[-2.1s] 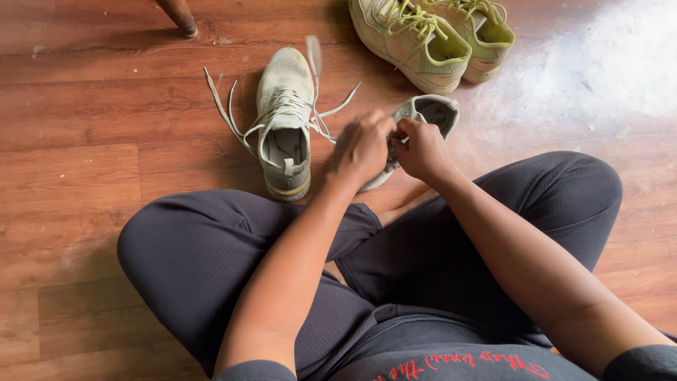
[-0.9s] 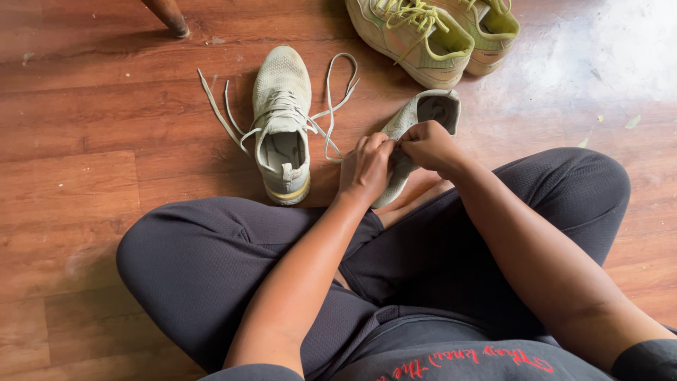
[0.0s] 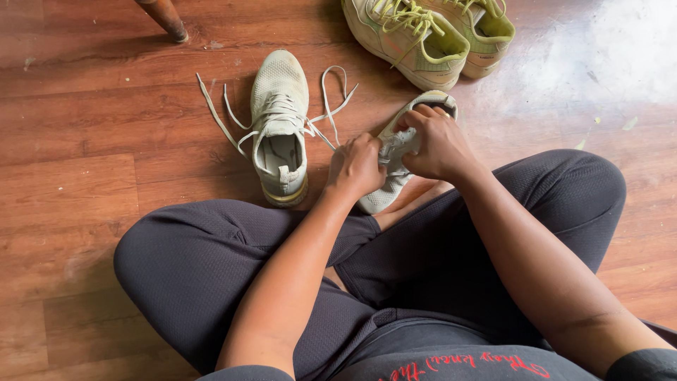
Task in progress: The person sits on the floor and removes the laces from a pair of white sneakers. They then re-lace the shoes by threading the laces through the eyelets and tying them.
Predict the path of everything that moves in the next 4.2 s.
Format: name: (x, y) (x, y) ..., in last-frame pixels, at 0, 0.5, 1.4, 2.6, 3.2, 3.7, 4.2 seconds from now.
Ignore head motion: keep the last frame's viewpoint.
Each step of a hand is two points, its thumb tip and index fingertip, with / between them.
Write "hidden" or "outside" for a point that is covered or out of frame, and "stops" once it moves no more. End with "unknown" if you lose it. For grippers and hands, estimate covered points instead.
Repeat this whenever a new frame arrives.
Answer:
white shoelace: (331, 119) (370, 218) (381, 212) (383, 213) (391, 200) (395, 181) (463, 116)
left hand: (378, 168)/(377, 151) (398, 211)/(388, 215) (396, 144)/(383, 139) (383, 149)/(382, 143) (395, 159)/(388, 144) (394, 151)/(382, 144) (391, 154)/(382, 146)
right hand: (409, 156)/(402, 129) (396, 151)/(392, 143) (401, 138)/(401, 132) (394, 152)/(391, 141) (398, 153)/(395, 144) (405, 140)/(405, 134) (544, 71)/(543, 76)

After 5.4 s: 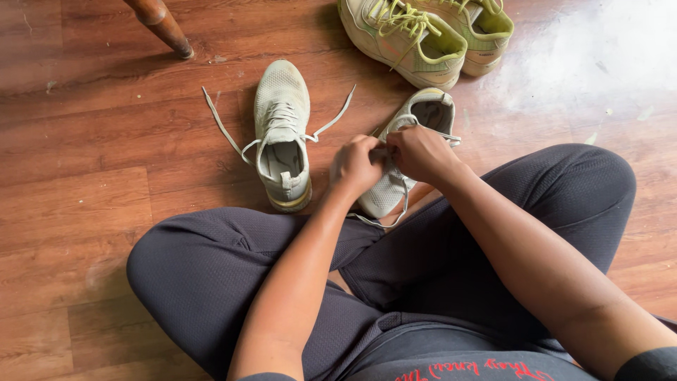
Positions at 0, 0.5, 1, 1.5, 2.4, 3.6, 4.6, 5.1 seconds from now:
white knit sneaker: (407, 148) (405, 146) (405, 140) (386, 130) (376, 130) (380, 135) (380, 132) (380, 140)
white shoelace: (402, 185) (401, 183) (398, 177) (390, 163) (393, 167) (370, 159) (388, 169) (344, 144)
left hand: (382, 156)/(382, 147) (381, 151)/(377, 149) (376, 149)/(376, 151) (358, 139)/(352, 142) (362, 146)/(358, 136) (349, 118)/(344, 113) (372, 155)/(364, 154) (323, 136)/(312, 137)
right hand: (397, 153)/(396, 150) (396, 146)/(396, 146) (408, 136)/(406, 132) (445, 89)/(451, 90) (391, 151)/(390, 103) (393, 144)/(395, 110) (384, 154)/(401, 118) (388, 153)/(405, 122)

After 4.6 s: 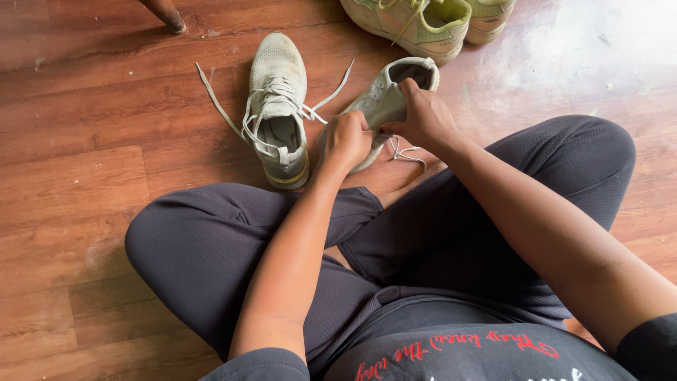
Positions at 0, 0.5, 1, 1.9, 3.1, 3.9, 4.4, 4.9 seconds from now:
white shoelace: (389, 146) (343, 120) (283, 112) (273, 112) (240, 125) (244, 121) (240, 124) (237, 128)
left hand: (373, 131)/(365, 130) (322, 111)/(311, 113) (188, 82)/(181, 77) (351, 105)/(345, 110) (372, 123)/(371, 126) (372, 115)/(361, 116) (378, 133)/(369, 133) (371, 135)/(374, 137)
right hand: (385, 130)/(402, 92) (389, 129)/(407, 96) (392, 127)/(410, 92) (399, 127)/(413, 92) (396, 127)/(410, 94) (393, 125)/(410, 97) (392, 125)/(404, 93) (383, 130)/(401, 97)

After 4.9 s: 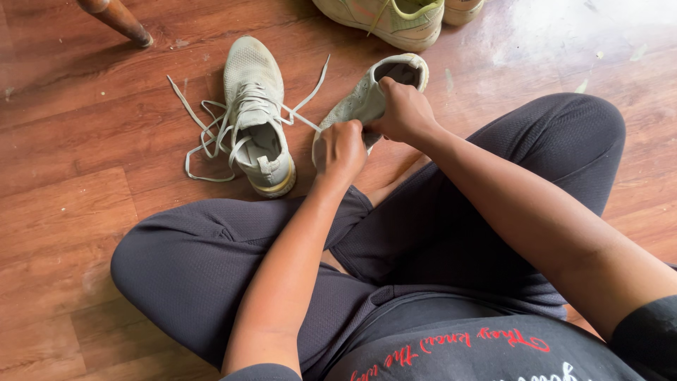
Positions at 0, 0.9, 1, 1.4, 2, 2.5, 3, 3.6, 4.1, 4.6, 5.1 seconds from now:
white knit sneaker: (365, 106) (366, 108) (365, 112) (363, 114) (355, 118) (353, 119) (350, 116) (376, 94) (365, 110) (359, 120) (358, 91)
white shoelace: (217, 140) (217, 137) (219, 134) (217, 136) (211, 142) (211, 142) (208, 145) (216, 139) (212, 138) (208, 126) (211, 117)
left hand: (354, 134)/(358, 136) (365, 131)/(364, 133) (363, 132)/(362, 133) (355, 134)/(352, 133) (345, 131)/(347, 134) (347, 139)/(348, 136) (348, 134)/(353, 138) (379, 145)/(375, 144) (324, 107)/(320, 106) (317, 102)/(319, 93) (325, 94)/(323, 90)
right hand: (367, 128)/(382, 93) (376, 126)/(382, 100) (371, 127)/(380, 94) (372, 141)/(373, 88) (367, 139)/(373, 98) (366, 142)/(374, 100) (365, 141)/(381, 130) (383, 105)/(395, 95) (381, 122)/(380, 116) (382, 100)/(383, 89) (392, 95)/(364, 77)

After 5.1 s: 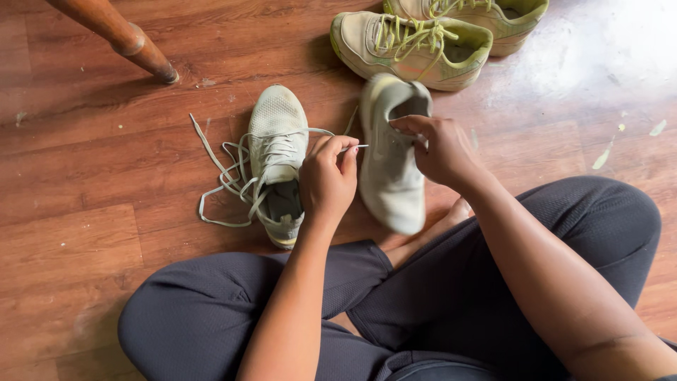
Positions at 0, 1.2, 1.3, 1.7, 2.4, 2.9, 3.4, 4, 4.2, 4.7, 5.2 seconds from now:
white knit sneaker: (394, 155) (406, 148) (403, 150) (389, 159) (414, 172) stops
white knit sneaker: (278, 164) (278, 164) (278, 164) (278, 164) (278, 164) (308, 165) (309, 175) (298, 181) stops
white shoelace: (235, 178) (221, 227) (218, 234) (239, 180) (314, 141) (314, 141) (314, 141) (328, 140) (336, 142) (300, 178) (245, 159)
white shoelace: (278, 151) (278, 151) (278, 151) (278, 151) (278, 151) (306, 158) (323, 171) (333, 180) (329, 182) (296, 171) (296, 171)
left hand: (354, 147)/(353, 141) (24, 210)/outside (89, 178)/(69, 162) (180, 145)/(176, 134) (298, 198)/(296, 165) (283, 182)/(290, 166) (287, 189)/(286, 168) (250, 158)/(253, 133) (227, 151)/(224, 126) (289, 145)/(284, 127) (382, 176)/(381, 161)
right hand: (423, 145)/(395, 124) (414, 154)/(392, 147) (410, 154)/(390, 151) (400, 156)/(385, 153) (332, 210)/(335, 171) (331, 192)/(338, 181) (363, 164)/(364, 158) (451, 126)/(456, 120) (441, 120)/(447, 112) (392, 183)/(388, 146) (394, 166)/(390, 160)

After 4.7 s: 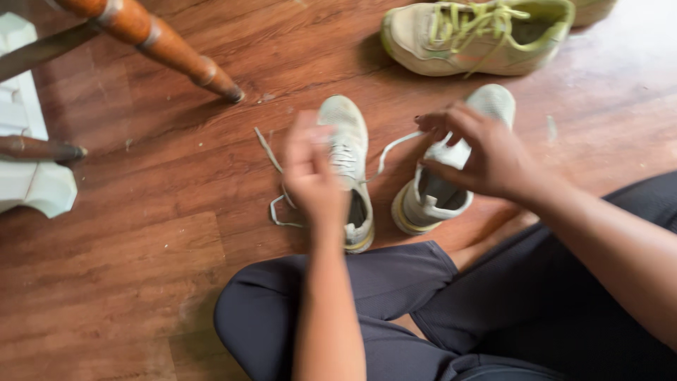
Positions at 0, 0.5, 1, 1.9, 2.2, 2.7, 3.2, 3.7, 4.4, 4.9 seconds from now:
white knit sneaker: (453, 159) (453, 159) (453, 159) (448, 159) (450, 158) (455, 141) (460, 145) (434, 141) (426, 137) (427, 136)
white shoelace: (284, 201) (278, 154) (291, 152) (303, 144) (303, 134) (396, 106) (518, 147) (438, 146) (434, 136) (443, 126)
left hand: (320, 135)/(314, 118) (420, 158)/(418, 143) (440, 168)/(427, 137) (444, 176)/(440, 164) (437, 172)/(433, 163) (456, 178)/(447, 178) (465, 179)/(449, 173) (455, 158)/(458, 164) (451, 164)/(457, 161) (450, 161)/(456, 156)
right hand: (430, 166)/(425, 127) (437, 144)/(433, 138) (454, 119)/(452, 106) (452, 117)/(451, 99) (451, 100)/(453, 79) (640, 27)/(644, 14) (634, 115)/(618, 93) (487, 158)/(483, 150) (465, 150)/(463, 136) (464, 148)/(468, 138)

